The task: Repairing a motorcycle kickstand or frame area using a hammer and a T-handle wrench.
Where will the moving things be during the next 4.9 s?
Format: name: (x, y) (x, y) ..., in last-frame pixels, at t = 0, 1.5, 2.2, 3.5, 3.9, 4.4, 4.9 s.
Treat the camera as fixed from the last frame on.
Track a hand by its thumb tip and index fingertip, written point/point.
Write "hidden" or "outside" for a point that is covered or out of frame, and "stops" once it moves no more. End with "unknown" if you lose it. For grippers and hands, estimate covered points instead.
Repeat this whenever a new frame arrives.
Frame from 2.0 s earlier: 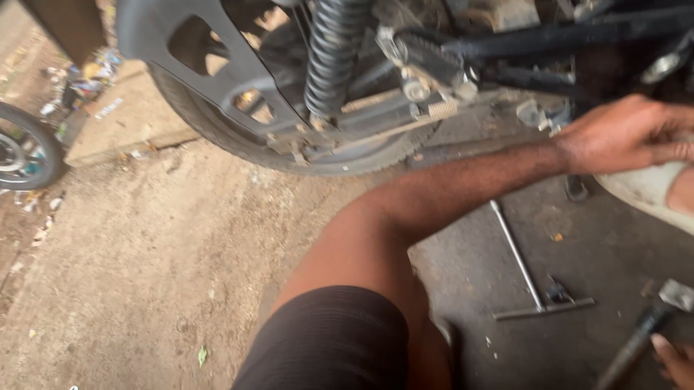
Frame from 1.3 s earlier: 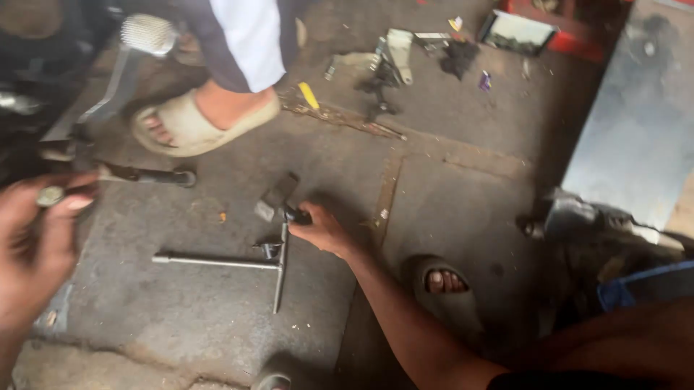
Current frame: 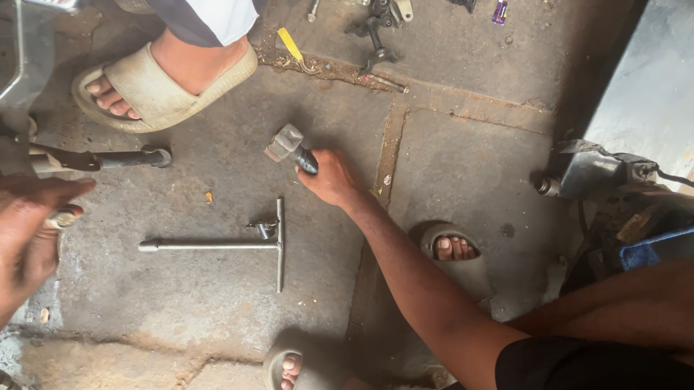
steel hammer with long handle: (303, 158) (312, 167) (306, 164) (301, 171) (296, 172) (173, 252) (218, 240)
long metal bolt: (62, 219) (89, 236) (217, 282) (58, 219) (77, 217) (87, 210) (98, 203)
left hand: (60, 217)/(67, 196) (47, 245)/(41, 244) (154, 241)/(116, 245) (60, 239)/(66, 205) (41, 228)/(71, 208) (65, 231)/(74, 214) (53, 218)/(86, 196)
right hand: (299, 171)/(310, 173) (306, 188)/(323, 176) (306, 180)/(319, 166) (303, 187)/(315, 173) (281, 175)/(274, 175) (157, 276)/(158, 272) (188, 255)/(190, 255)

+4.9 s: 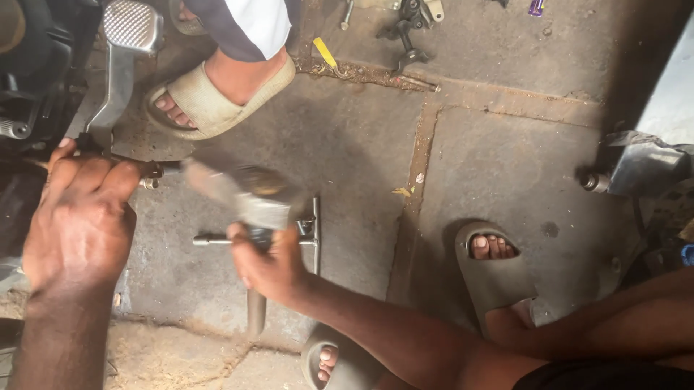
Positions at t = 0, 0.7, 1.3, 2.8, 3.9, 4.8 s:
steel hammer with long handle: (256, 222) (222, 234) (254, 258) (265, 241) stops
long metal bolt: (149, 182) (140, 195) (157, 206) (165, 180) (167, 173) (167, 174)
left hand: (112, 196)/(138, 175) (114, 206)/(133, 190) (140, 211)/(147, 196) (140, 181)/(154, 168) (139, 179)/(157, 161) (140, 177)/(150, 174)
right hand: (228, 236)/(230, 235) (210, 256)/(206, 248) (234, 272)/(237, 259) (245, 255)/(245, 232) stops

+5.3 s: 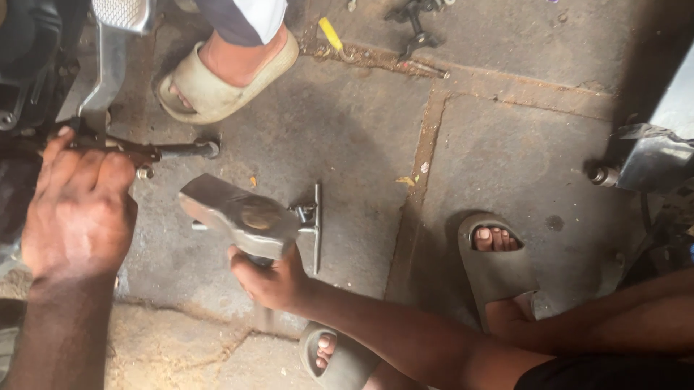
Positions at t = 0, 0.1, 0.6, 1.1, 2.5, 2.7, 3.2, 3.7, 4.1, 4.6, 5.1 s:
steel hammer with long handle: (254, 241) (233, 239) (223, 227) (263, 230) (253, 234) (256, 239) (221, 233) (251, 231) (255, 229) (255, 229) (321, 158)
long metal bolt: (144, 172) (147, 173) (147, 194) (148, 214) (142, 190) (145, 187) (134, 180) (133, 178) (131, 184) (134, 184) (136, 180)
left hand: (111, 182)/(125, 171) (113, 184)/(124, 178) (127, 197)/(130, 183) (128, 214)/(135, 204) (126, 203)/(131, 184) (125, 192)/(132, 186) (108, 186)/(115, 190) (104, 189)/(115, 187) (108, 189)/(114, 189) (107, 189)/(116, 184) (105, 192)/(121, 177)
right hand: (233, 257)/(227, 229) (223, 255)/(214, 236) (209, 255)/(201, 220) (242, 247)/(243, 247) (239, 254)/(236, 250) (241, 258)/(229, 230) (213, 261)/(210, 228) (229, 258)/(227, 245) (235, 250)/(228, 236) (237, 248)/(233, 236) (309, 162)/(310, 165)

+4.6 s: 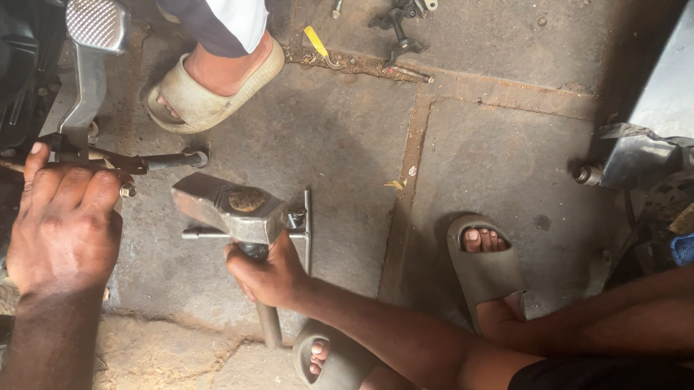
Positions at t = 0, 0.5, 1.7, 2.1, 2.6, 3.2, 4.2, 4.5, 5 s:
steel hammer with long handle: (248, 235) (314, 165) (319, 163) (314, 180) (271, 250) (240, 250) (211, 224) (221, 208) (211, 221)
long metal bolt: (127, 191) (129, 187) (123, 181) (135, 212) (126, 218) (125, 213) (122, 191) (113, 196) (122, 196)
left hand: (100, 196)/(109, 192) (97, 199)/(114, 185) (86, 196)/(95, 188) (100, 224)/(105, 214) (104, 215)/(107, 212) (101, 209)/(106, 205) (92, 200)/(99, 195) (83, 198)/(90, 199) (90, 203)/(94, 205)
right hand: (230, 254)/(226, 242) (302, 169)/(303, 171) (316, 177)/(330, 165) (304, 188)/(316, 183) (242, 259)/(248, 277) (211, 260)/(213, 269) (192, 241)/(210, 266) (198, 224)/(220, 253) (190, 237)/(210, 267)

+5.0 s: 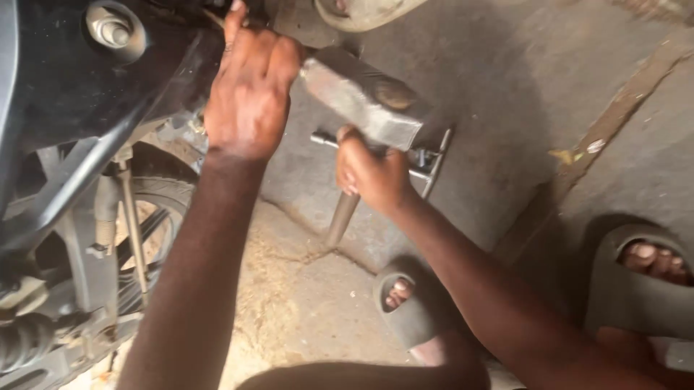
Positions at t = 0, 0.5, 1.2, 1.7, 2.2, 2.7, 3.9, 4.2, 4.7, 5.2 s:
steel hammer with long handle: (371, 128) (387, 167) (387, 160) (359, 146) (357, 144) (416, 173) (308, 132) (469, 172) (435, 169) (424, 192)
long metal bolt: (301, 71) (296, 77) (273, 90) (279, 77) (281, 76) (282, 75) (229, 62) (274, 111) (246, 93) (245, 77)
left hand: (274, 70)/(277, 72) (271, 63)/(275, 63) (262, 74)/(266, 66) (256, 62)/(263, 58) (255, 62)/(263, 56) (254, 78)/(253, 56) (227, 74)/(233, 58) (244, 81)/(246, 78) (231, 77)/(234, 79) (216, 65)/(227, 68)
right hand: (345, 137)/(355, 174) (356, 171)/(362, 196) (360, 171)/(357, 178) (335, 164)/(343, 189) (322, 161)/(324, 173) (351, 185)/(368, 206) (283, 153)/(286, 164) (408, 174)/(417, 203) (388, 177)/(403, 192) (371, 203)/(373, 213)

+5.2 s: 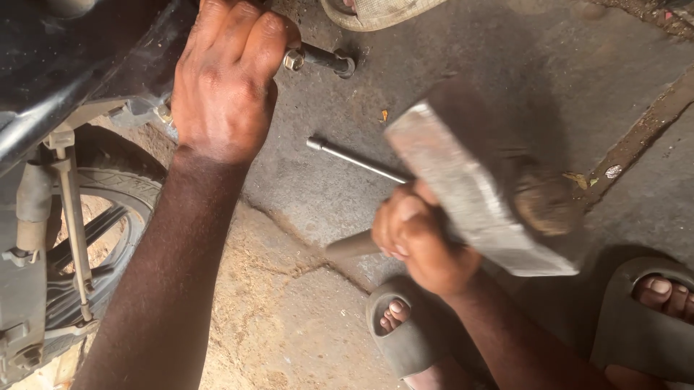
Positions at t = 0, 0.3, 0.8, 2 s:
steel hammer with long handle: (466, 206) (411, 199) (473, 178) (468, 149)
long metal bolt: (293, 60) (290, 53) (286, 62) (415, 130)
left hand: (263, 42)/(277, 47) (261, 33)/(275, 34) (263, 30)/(280, 35) (400, 212)/(442, 203)
right hand: (406, 211)/(409, 221) (371, 211)/(375, 235) (431, 183)/(435, 194) (461, 157)/(476, 155)

